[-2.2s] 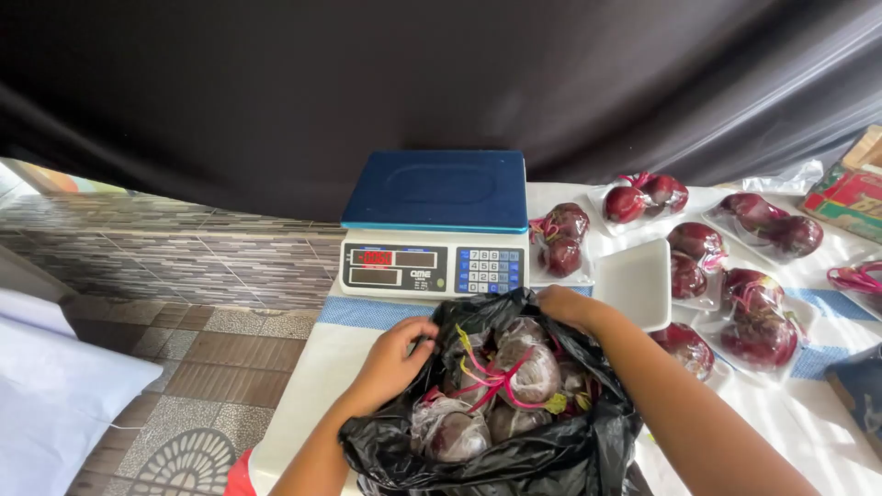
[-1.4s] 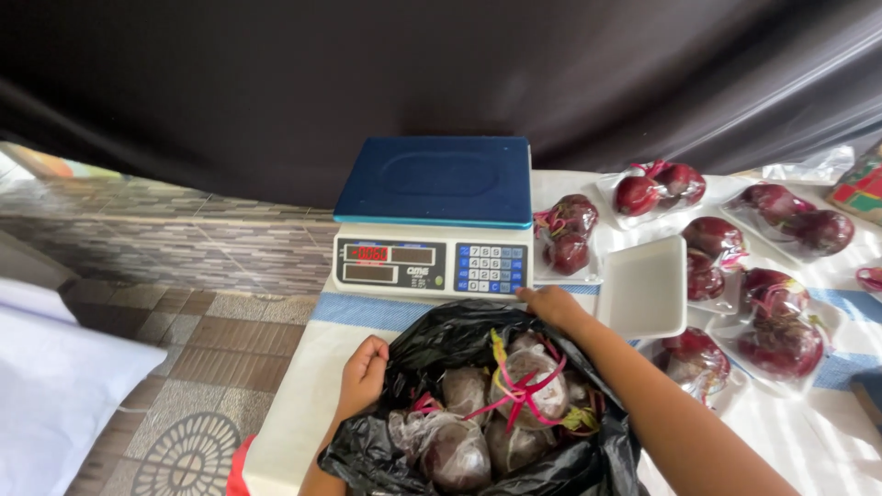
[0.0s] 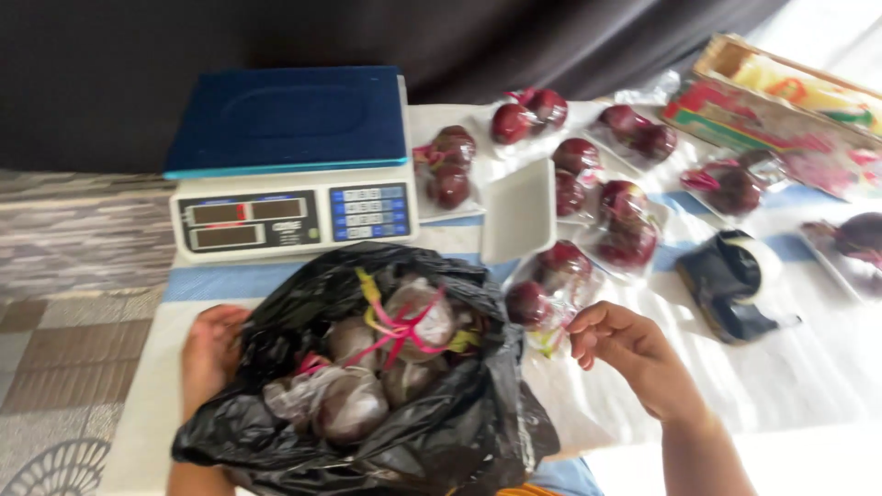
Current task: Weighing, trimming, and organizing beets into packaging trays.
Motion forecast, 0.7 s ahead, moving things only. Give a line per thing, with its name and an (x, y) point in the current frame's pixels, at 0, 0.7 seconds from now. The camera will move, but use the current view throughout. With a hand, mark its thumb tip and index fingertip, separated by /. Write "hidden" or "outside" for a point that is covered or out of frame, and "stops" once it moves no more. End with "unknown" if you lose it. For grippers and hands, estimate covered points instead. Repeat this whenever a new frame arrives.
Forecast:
left hand: (198, 325)/(232, 311) outside
right hand: (584, 338)/(570, 333) (560, 213)/(563, 207)

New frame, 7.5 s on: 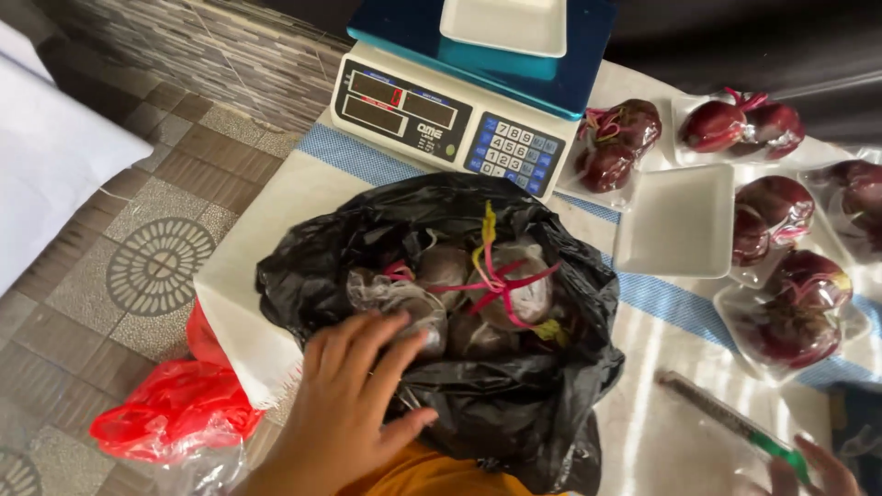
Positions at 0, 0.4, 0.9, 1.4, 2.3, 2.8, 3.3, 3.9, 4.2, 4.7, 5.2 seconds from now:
black plastic bag of beets: (448, 324) (436, 315) (450, 314) (448, 326) (421, 320) (385, 298) (373, 252) (373, 252) (373, 252) (373, 252) (460, 317)
wrapped beet with long pink stems and yellow leaves: (513, 285) (513, 285) (513, 285) (513, 285) (557, 272) (557, 242) outside (538, 0) outside outside outside
utility knife with green end: (733, 420) (662, 425) stops
left hand: (436, 412)/(422, 336) (396, 451)/(405, 456) (432, 473)/(438, 461) (329, 344)/(320, 309) (350, 313)/(330, 257) (279, 298)/(269, 272) unknown
right hand: (776, 454)/(796, 440) (527, 460)/(514, 438) (534, 484)/(540, 475) (572, 389)/(582, 357) (549, 316)/(562, 227) (552, 289)/(578, 203) (523, 32)/outside (539, 38)/outside (533, 35)/outside (525, 122)/(493, 116) (612, 355)/(609, 360)

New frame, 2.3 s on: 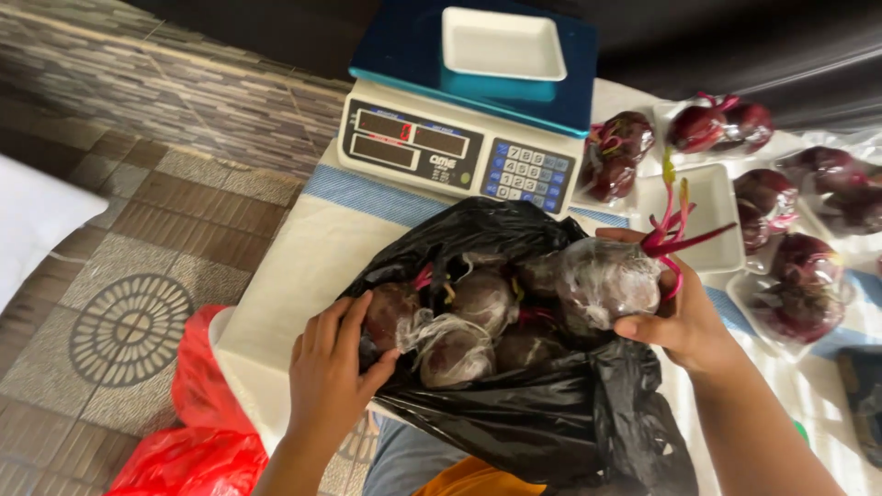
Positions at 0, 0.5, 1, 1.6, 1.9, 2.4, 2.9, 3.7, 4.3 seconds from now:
black plastic bag of beets: (503, 351) (504, 339) (483, 295) (483, 295) (483, 295) (483, 295) (522, 339) (532, 346) (551, 350)
wrapped beet with long pink stems and yellow leaves: (606, 282) (615, 256) (536, 13) (530, 29) (536, 21) (545, 21) stops
left hand: (396, 351)/(368, 298) (338, 350)/(321, 324) unknown
right hand: (614, 326)/(600, 239) (627, 302)/(628, 217) (531, 59)/outside (536, 62)/outside (533, 60)/outside (569, 147)/(540, 144) (666, 353)/(663, 359) (653, 489)/(651, 484) (671, 473)/(644, 461)

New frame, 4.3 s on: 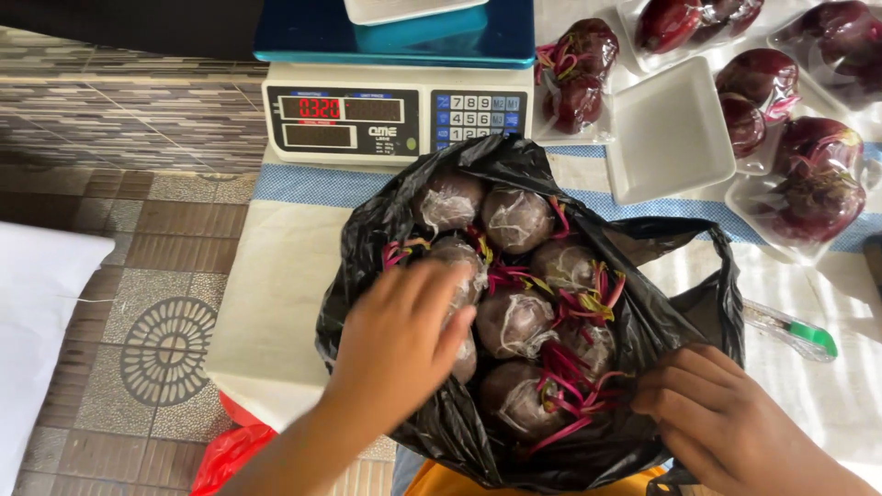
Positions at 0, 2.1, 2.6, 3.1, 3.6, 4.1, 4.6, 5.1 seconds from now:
black plastic bag of beets: (517, 317) (497, 273) stops
wrapped beet with long pink stems and yellow leaves: outside outside outside outside outside outside outside (561, 71)
beet in loose trailing plastic wrap: (459, 355) outside outside outside outside outside outside outside
left hand: (470, 317)/(471, 281) outside outside outside outside outside outside (362, 2)/outside

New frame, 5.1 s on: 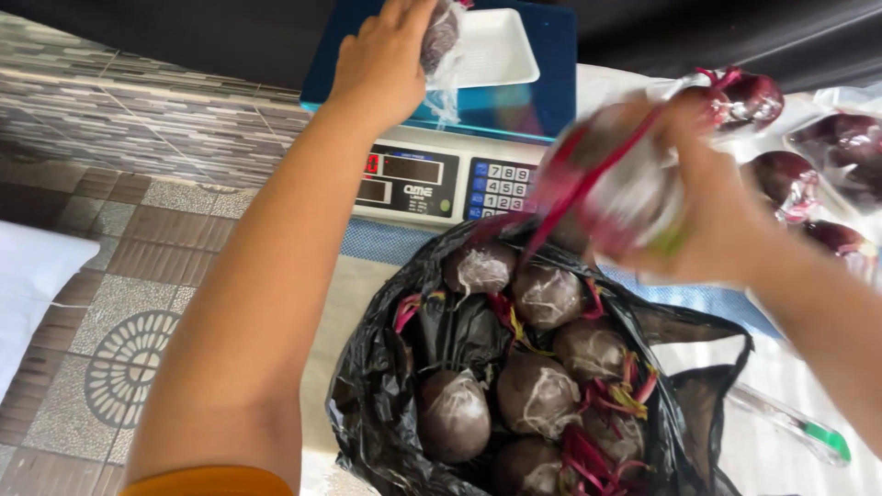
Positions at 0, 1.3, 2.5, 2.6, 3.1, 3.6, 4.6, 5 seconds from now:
black plastic bag of beets: (517, 365) (519, 376) (521, 394) (516, 395) (523, 422) (506, 447) (445, 455) (445, 455)
wrapped beet with long pink stems and yellow leaves: (613, 179) (480, 325) stops
wrapped beet with short pink stems: (537, 394) (537, 394) (537, 394) (537, 394) (528, 380) (561, 339) (588, 53) (522, 15)
left hand: (408, 68)/outside outside outside outside outside outside (300, 333)/(274, 314) (302, 331)/(290, 317)
right hand: (594, 238)/(608, 126) (658, 441)/(651, 408) (580, 362)/(597, 310) (577, 361)/(591, 315) (515, 434)/(525, 356) (574, 377)/(542, 274) (620, 19)/(591, 44) outside/(542, 27)

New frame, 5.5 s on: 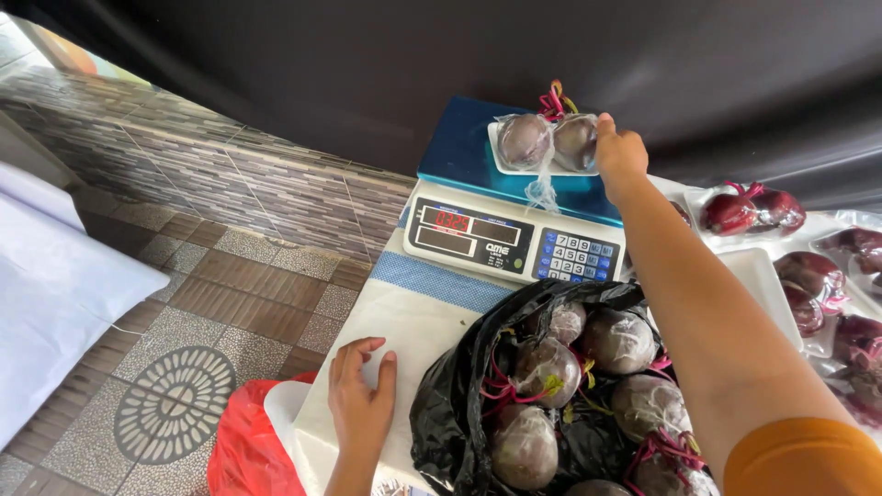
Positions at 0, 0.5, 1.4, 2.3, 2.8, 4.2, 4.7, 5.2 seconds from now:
black plastic bag of beets: (565, 400) (565, 400) (565, 400) (616, 403) (581, 416) (467, 353) (473, 319) (473, 319)
left hand: (388, 358)/(383, 347) (388, 358)/(383, 348) (387, 357)/(383, 346) (396, 405)/(431, 395) (445, 390)/(410, 346) (470, 473)/(465, 431) unknown
right hand: (609, 114)/(611, 141) (624, 112)/(617, 136) (599, 227)/(600, 216) outside (722, 492)/(711, 452) (640, 316)/(628, 287) (610, 134)/(639, 123) (576, 128)/(605, 108)

